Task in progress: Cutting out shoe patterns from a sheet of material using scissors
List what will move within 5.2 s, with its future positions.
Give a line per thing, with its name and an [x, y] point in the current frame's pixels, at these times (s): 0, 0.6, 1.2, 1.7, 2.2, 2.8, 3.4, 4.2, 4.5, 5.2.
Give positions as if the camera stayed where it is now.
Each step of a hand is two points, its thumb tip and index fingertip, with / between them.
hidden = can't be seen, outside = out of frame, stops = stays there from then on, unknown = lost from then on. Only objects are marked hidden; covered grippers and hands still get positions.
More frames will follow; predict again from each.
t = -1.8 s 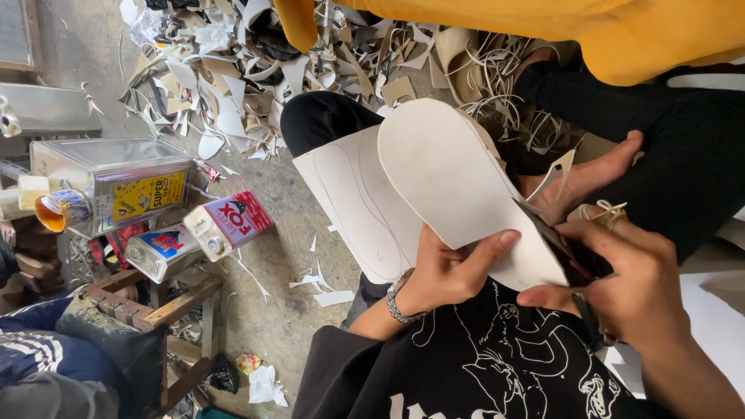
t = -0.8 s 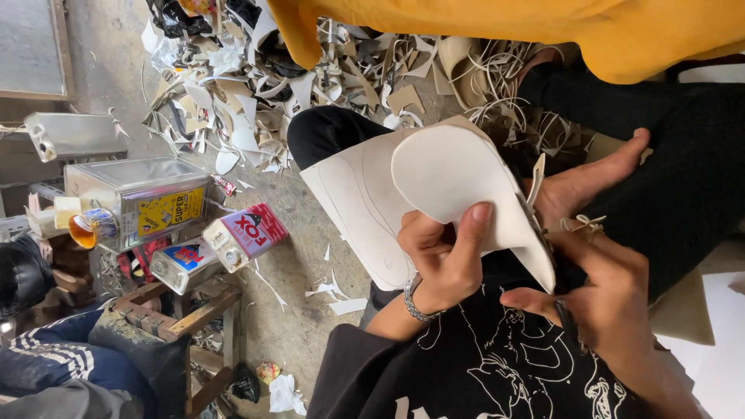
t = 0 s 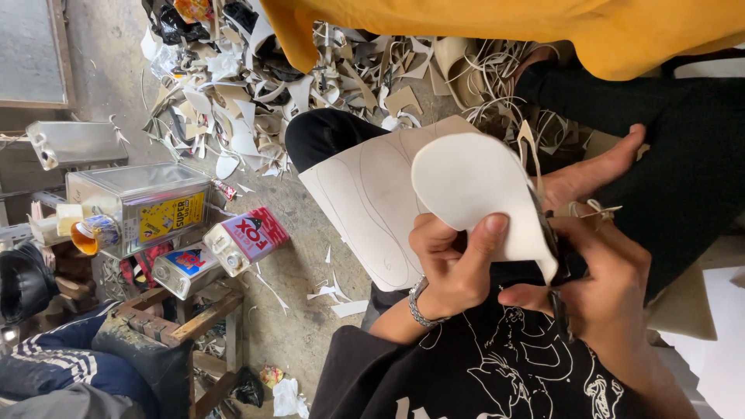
black-handled metal scissors: [552, 250] [559, 247] [564, 247] [653, 135] [662, 88] [683, 86] [622, 99] [490, 149] [494, 138] [502, 237]
white cut-out insole: [487, 198] [492, 204] [498, 208] [478, 163] outside outside outside hidden hidden hidden
white sheet with traced insole outlines: [375, 204] [375, 204] [375, 204] [375, 204] [375, 204] [375, 204] [375, 204] [403, 198] [400, 191] [399, 169]
left hand: [494, 214]/[469, 255] [505, 225]/[488, 260] [509, 228]/[496, 256] [467, 149]/[456, 185] outside outside outside [453, 239]/[465, 245] [458, 225]/[453, 221] [449, 205]/[459, 220]
right hand: [502, 297]/[544, 236] [510, 295]/[553, 227] [508, 284]/[558, 230] [628, 148]/[601, 148] [652, 73]/[625, 82] [677, 84]/[645, 74] [613, 105]/[587, 89] [464, 157]/[473, 146] [480, 157]/[487, 144] [494, 247]/[486, 251]

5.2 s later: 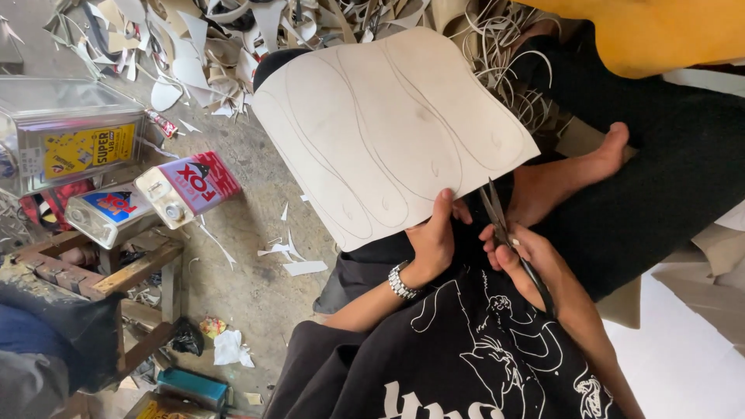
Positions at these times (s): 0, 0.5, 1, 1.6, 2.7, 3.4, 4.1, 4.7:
black-handled metal scissors: [503, 233] [495, 232] [494, 234] [495, 232] [497, 218] [487, 202] stops
white sheet with traced insole outlines: [393, 137] [391, 144] [391, 146] [400, 149] [409, 163] [413, 165] [404, 173] [408, 173]
left hand: [451, 191]/[459, 208] [463, 186]/[475, 219] [456, 189]/[466, 226] [467, 204]/[473, 229] [487, 245]/[481, 227] [498, 258]/[493, 245] [490, 266]/[494, 304] [478, 262]/[484, 307]
right hand: [495, 244]/[481, 243] [478, 237]/[481, 235] [473, 245]/[479, 252] [470, 238]/[486, 248] [471, 225]/[493, 237] [469, 201]/[481, 227] [462, 193]/[475, 228] [464, 188]/[473, 224]

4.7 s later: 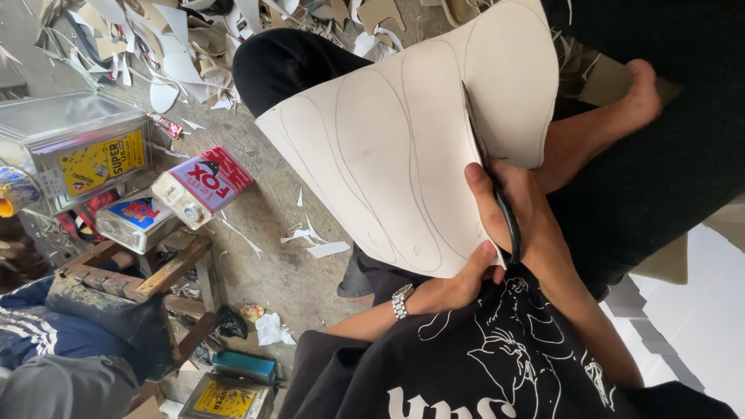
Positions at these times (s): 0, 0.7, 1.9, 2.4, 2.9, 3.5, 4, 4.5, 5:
black-handled metal scissors: [489, 172] [484, 158] [490, 134] [495, 118] [483, 125] [501, 116] outside outside [717, 250]
white sheet with traced insole outlines: [407, 145] [407, 144] [410, 149] [396, 154] [357, 246] stops
white piece with one traced insole outline: hidden hidden hidden hidden hidden [587, 85] [743, 243] [662, 175] [694, 227]
left hand: [490, 237]/[501, 283] [490, 247]/[507, 290] [501, 254]/[505, 294] [515, 273]/[511, 297] unknown
right hand: [464, 159]/[479, 197] [459, 142]/[469, 184] [474, 110]/[475, 160] [470, 97]/[485, 142] [457, 121]/[476, 141] [473, 110]/[488, 133] outside [652, 196]/[658, 166] [685, 306]/[653, 242]

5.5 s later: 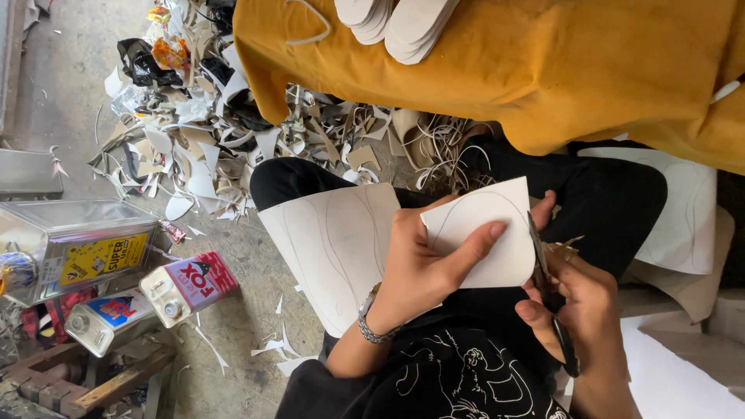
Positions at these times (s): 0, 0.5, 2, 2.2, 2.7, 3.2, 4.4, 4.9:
black-handled metal scissors: [545, 279] [540, 278] [555, 276] [563, 274] [516, 258] [511, 269] [512, 283] [518, 285]
white piece with one traced insole outline: [482, 235] [478, 244] [457, 277] [467, 265] [451, 202] [435, 226] [424, 216] [412, 214]
left hand: [501, 225]/[471, 250] [498, 234]/[464, 262] [484, 275]/[496, 260] [413, 248]/[460, 241] [472, 262]/[477, 215] [478, 234]/[486, 247] [464, 248]/[439, 236] [466, 259]/[458, 250]
right hand: [520, 307]/[523, 284] [516, 314]/[531, 295] [515, 325]/[550, 272] [520, 308]/[543, 260] [478, 273]/[499, 249] [477, 296]/[494, 257] [477, 311]/[498, 282] [478, 316]/[500, 268]

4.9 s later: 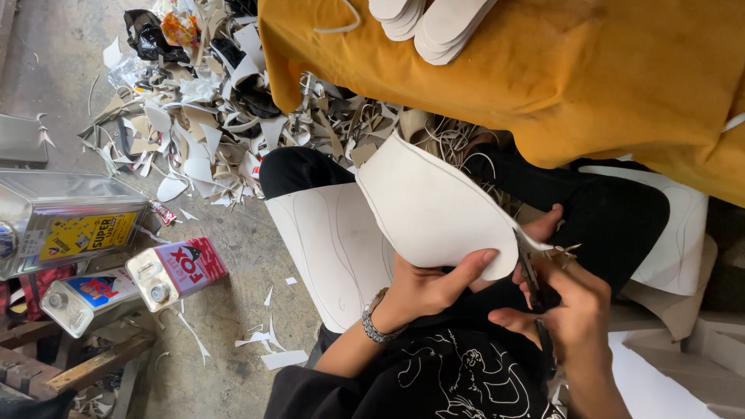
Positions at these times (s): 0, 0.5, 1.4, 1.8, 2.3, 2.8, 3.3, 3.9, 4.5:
white piece with one traced insole outline: [436, 209] [454, 217] [448, 196] [450, 203] [434, 197] [455, 203] [451, 196] [466, 208] [476, 215]
left hand: [489, 258]/[481, 249] [474, 253]/[465, 247] [487, 258]/[478, 275] [473, 259]/[451, 273] [475, 249]/[439, 283] [492, 259]/[468, 287] [474, 238]/[438, 270] [492, 249]/[448, 282] [498, 256]/[457, 283]
right hand: [493, 316]/[515, 271] [495, 311]/[519, 275] [503, 319]/[526, 271] [498, 314]/[529, 279] [489, 317]/[520, 272] [498, 320]/[514, 269] [490, 317]/[521, 296] [492, 318]/[514, 294] [499, 315]/[517, 290]

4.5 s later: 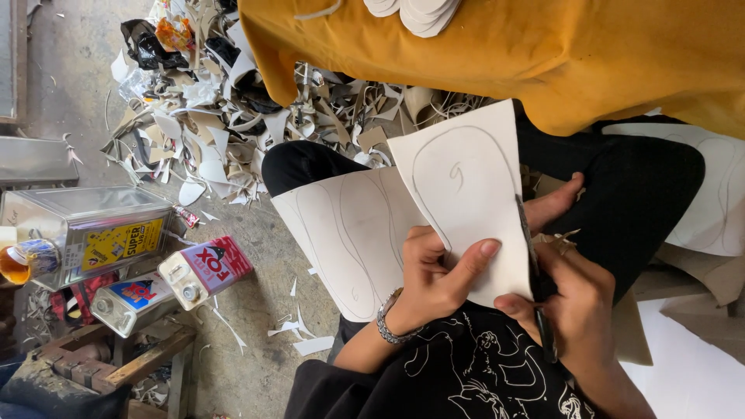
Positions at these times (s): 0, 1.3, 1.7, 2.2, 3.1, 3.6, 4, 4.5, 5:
black-handled metal scissors: [534, 270] [542, 263] [544, 265] [553, 265] [560, 268] [548, 244] [531, 246] [538, 259] [547, 266]
white piece with one traced insole outline: [468, 200] [486, 217] [491, 229] [482, 241] [460, 263] [419, 231] [443, 192] [434, 210] [407, 193]
left hand: [493, 243]/[454, 273] [498, 230]/[475, 259] [503, 222]/[499, 230] [504, 241]/[510, 234] [485, 260]/[530, 223] [411, 237]/[443, 220] [503, 202]/[502, 221] [502, 223]/[511, 229] [491, 232]/[505, 228]
right hand: [499, 303]/[523, 273] [500, 287]/[530, 254] [504, 298]/[530, 244] [509, 304]/[546, 236] [515, 313]/[560, 249] [505, 271]/[536, 245] [494, 276]/[515, 234] [497, 289]/[525, 242] [501, 297]/[535, 247]

